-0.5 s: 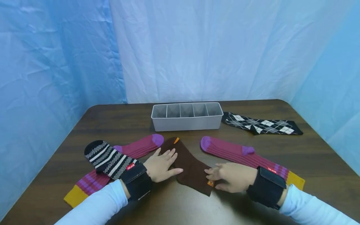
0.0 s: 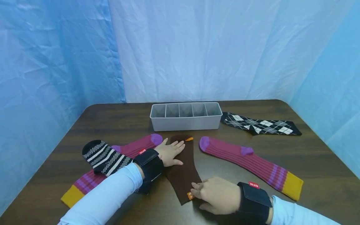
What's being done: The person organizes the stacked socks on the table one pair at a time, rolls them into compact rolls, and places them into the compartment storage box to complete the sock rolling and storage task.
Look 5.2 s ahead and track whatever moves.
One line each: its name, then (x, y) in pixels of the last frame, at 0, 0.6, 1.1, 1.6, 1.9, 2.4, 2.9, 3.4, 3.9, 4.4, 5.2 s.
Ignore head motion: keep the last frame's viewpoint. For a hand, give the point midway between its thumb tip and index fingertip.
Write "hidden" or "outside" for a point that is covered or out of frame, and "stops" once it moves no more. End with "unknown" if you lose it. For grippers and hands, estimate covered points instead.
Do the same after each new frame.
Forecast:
left hand: (182, 154) (184, 153) (179, 177) (178, 201) (179, 199) (179, 193) (182, 192) (181, 198) (178, 193) (177, 194) (175, 191)
right hand: (193, 199) (189, 199) (196, 190) (195, 195) (196, 196) (196, 196) (195, 188) (196, 194) (196, 193) (192, 188) (194, 192)

